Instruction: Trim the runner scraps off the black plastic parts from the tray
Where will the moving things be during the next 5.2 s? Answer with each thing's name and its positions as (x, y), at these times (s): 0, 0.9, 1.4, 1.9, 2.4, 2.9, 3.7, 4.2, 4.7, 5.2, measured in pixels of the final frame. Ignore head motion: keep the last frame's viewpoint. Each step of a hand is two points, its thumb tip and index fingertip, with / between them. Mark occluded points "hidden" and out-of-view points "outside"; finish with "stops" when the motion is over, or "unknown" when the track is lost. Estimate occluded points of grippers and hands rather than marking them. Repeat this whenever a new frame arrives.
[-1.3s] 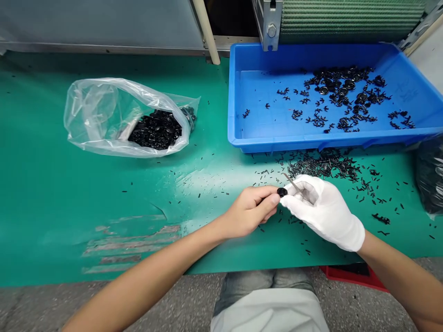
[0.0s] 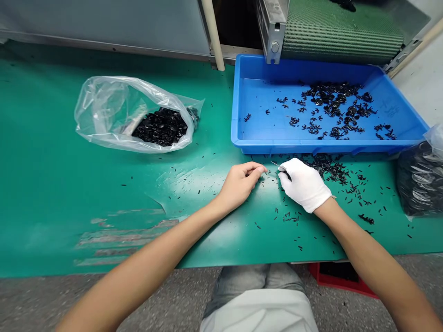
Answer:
thin metal trimming knife: (280, 167) (292, 188) (288, 189) (298, 182) (284, 192) (273, 180) (315, 183) (330, 166) (339, 164) (291, 183)
small black plastic part: (281, 169) (275, 190) (279, 190) (268, 185) (264, 186) (264, 174) hidden hidden hidden hidden
small black plastic part: hidden hidden hidden hidden hidden hidden hidden (329, 98) (329, 93) (285, 185)
handful of black plastic parts: hidden hidden hidden (248, 190) (245, 196) (249, 189) (254, 173) hidden hidden hidden
left hand: (264, 170)/(267, 175) (278, 186)/(272, 203) (280, 190)/(283, 201) (274, 190)/(274, 196) (270, 191)/(272, 195) (267, 179)/(270, 183) (263, 147)/(252, 173) (326, 106)/(327, 107) (339, 95)/(312, 109) (293, 185)/(284, 193)
right hand: (283, 174)/(280, 172) (275, 197)/(271, 186) (276, 196)/(273, 194) (292, 189)/(278, 182) (286, 195)/(275, 181) (272, 188)/(268, 197) (315, 145)/(304, 148) (339, 134)/(325, 137) (330, 140)/(328, 131) (280, 192)/(286, 196)

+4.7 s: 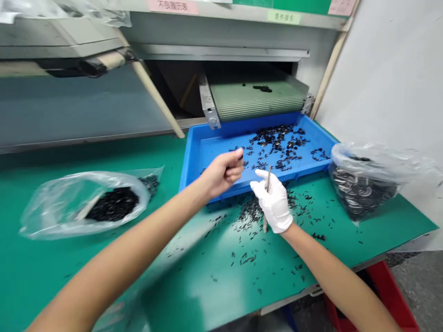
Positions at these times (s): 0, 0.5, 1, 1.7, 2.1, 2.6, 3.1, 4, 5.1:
thin metal trimming knife: (267, 199) (228, 229) (231, 230) (232, 224) (230, 234) (229, 234) (235, 257) (255, 219) (271, 197)
small black plastic part: (242, 150) (222, 233) (217, 236) (210, 243) (207, 242) (207, 240) (207, 232) hidden hidden
handful of black plastic parts: hidden hidden (199, 242) (195, 255) (194, 252) (194, 252) (193, 243) (201, 200) hidden
left hand: (248, 150)/(236, 163) (222, 233)/(225, 240) (218, 241)/(218, 250) (212, 247)/(219, 247) (209, 248)/(217, 244) (210, 247)/(217, 243) (207, 235)/(221, 233) (211, 179)/(206, 202) (272, 142)/(260, 151)
right hand: (250, 183)/(253, 174) (218, 242)/(225, 243) (218, 241)/(212, 236) (233, 231)/(214, 226) (235, 237)/(223, 227) (233, 236)/(223, 225) (214, 242)/(211, 257) (251, 187)/(241, 194) (266, 172)/(262, 169)

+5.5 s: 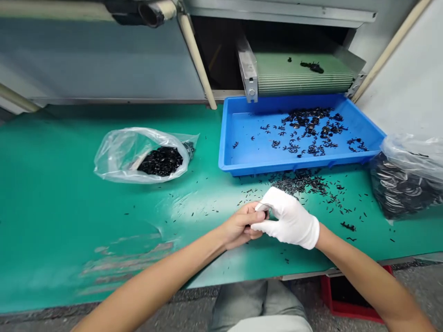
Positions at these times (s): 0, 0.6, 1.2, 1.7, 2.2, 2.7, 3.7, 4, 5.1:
thin metal trimming knife: (273, 211) (268, 213) (266, 210) (265, 208) (259, 209) (276, 226) (301, 182) (303, 180) (275, 190)
small black plastic part: (266, 214) (256, 215) (256, 218) (246, 209) (246, 208) (249, 192) hidden hidden hidden
small black plastic part: hidden hidden hidden hidden hidden hidden hidden (294, 122) (265, 194)
handful of black plastic parts: hidden (240, 216) (240, 221) (228, 214) (231, 222) hidden hidden hidden (247, 206)
left hand: (266, 217)/(263, 219) (262, 223)/(258, 223) (262, 223)/(264, 229) (255, 212)/(258, 212) (250, 209)/(253, 204) (247, 192)/(256, 194) (293, 122)/(292, 124) (292, 124)/(290, 124) (260, 190)/(256, 202)
right hand: (254, 224)/(258, 218) (261, 215)/(253, 212) (259, 222)/(252, 218) (269, 212)/(254, 209) (262, 211)/(250, 197) (256, 205)/(250, 219) (301, 156)/(291, 162) (303, 154)/(293, 159) (264, 198)/(260, 193)

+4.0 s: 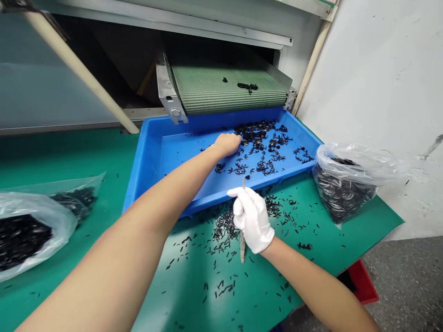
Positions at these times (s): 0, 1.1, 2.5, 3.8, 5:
thin metal trimming knife: (243, 222) (207, 250) (196, 267) (190, 321) (205, 296)
small black plastic part: (240, 141) (194, 259) (169, 276) (153, 286) hidden
handful of black plastic parts: hidden (165, 288) (141, 301) (111, 316) (95, 289)
left hand: (239, 144)/(237, 143) (183, 257)/(185, 273) (168, 285)/(182, 275) (144, 302)/(171, 292) (104, 268)/(120, 270)
right hand: (238, 190)/(229, 196) (193, 265)/(185, 260) (203, 271)/(178, 264) (179, 288)/(165, 319) (193, 260)/(184, 269)

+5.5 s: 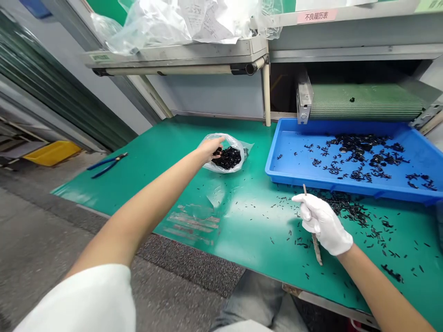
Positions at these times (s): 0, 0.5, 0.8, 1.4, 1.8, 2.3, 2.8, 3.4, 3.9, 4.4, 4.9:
thin metal trimming knife: (312, 226) (324, 216) (327, 207) (334, 197) (330, 210) (299, 207) (298, 209) (300, 204) (298, 212) (295, 211) (299, 205)
small black plastic part: hidden hidden hidden (329, 140) (295, 203) (290, 211) (289, 208) (285, 207) (287, 210) (284, 210) (279, 199)
left hand: (226, 140)/(222, 146) (260, 137)/(262, 144) (319, 148)/(325, 149) (332, 137)/(330, 140) (301, 196)/(296, 200) (288, 207)/(289, 208) (288, 210)/(289, 213) (287, 209)/(288, 214) (287, 209)/(289, 217) (285, 210)/(288, 217) (281, 202)/(280, 201)
right hand: (304, 198)/(294, 201) (321, 184)/(308, 186) (328, 179)/(314, 181) (341, 172)/(329, 173) (331, 177)/(318, 174) (284, 217)/(284, 210) (286, 215)/(281, 206) (294, 211)/(286, 201) (288, 215)/(284, 209) (291, 216)/(281, 206) (297, 210)/(286, 198)

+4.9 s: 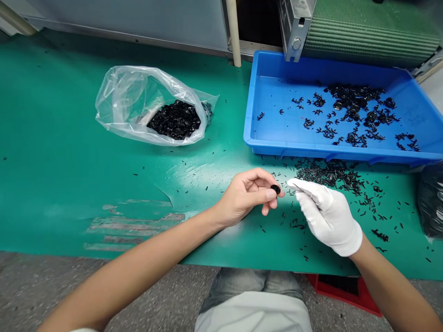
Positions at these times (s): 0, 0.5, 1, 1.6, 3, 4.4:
thin metal trimming knife: (303, 192) (300, 192) (299, 195) (292, 196) (317, 207) (337, 187)
left hand: (281, 194)/(276, 189) (277, 190)/(272, 184) (274, 188)/(270, 181) (282, 197)/(283, 187) (283, 192)/(291, 194) (330, 112)/(317, 108)
right hand: (299, 199)/(284, 184) (297, 198)/(284, 185) (295, 200)/(283, 187) (293, 200)/(284, 184) (299, 196)/(294, 193) (330, 154)/(317, 163)

